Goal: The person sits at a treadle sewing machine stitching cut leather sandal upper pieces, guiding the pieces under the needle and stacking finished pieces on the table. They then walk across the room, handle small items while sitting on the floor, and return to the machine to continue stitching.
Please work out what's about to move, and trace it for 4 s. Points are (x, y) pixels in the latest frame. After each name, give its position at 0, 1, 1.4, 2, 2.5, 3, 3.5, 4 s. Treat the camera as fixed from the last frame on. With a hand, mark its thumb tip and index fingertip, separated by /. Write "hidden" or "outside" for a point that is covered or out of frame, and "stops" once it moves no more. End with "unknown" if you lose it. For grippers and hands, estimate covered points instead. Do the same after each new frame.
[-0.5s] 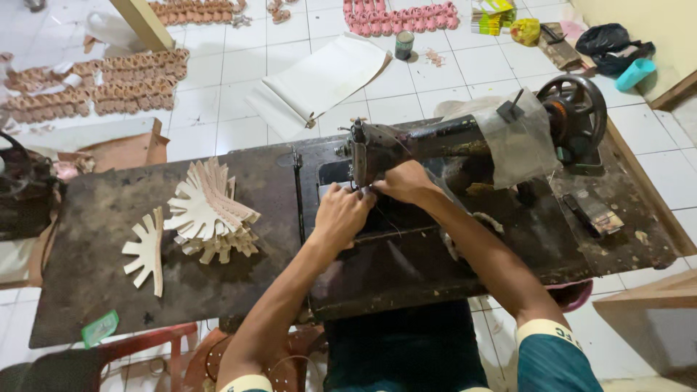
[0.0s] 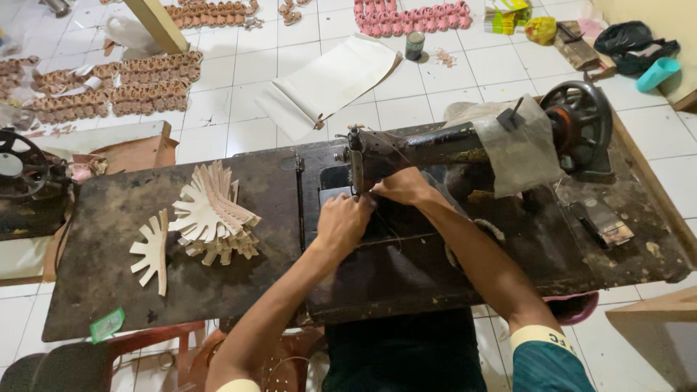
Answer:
left hand: (371, 206)/(364, 203) (365, 204)/(365, 194) (363, 206)/(363, 202) (361, 210)/(366, 197) (359, 209)/(372, 189) (359, 213)/(365, 198) (361, 213)/(364, 205) (363, 212)/(363, 205)

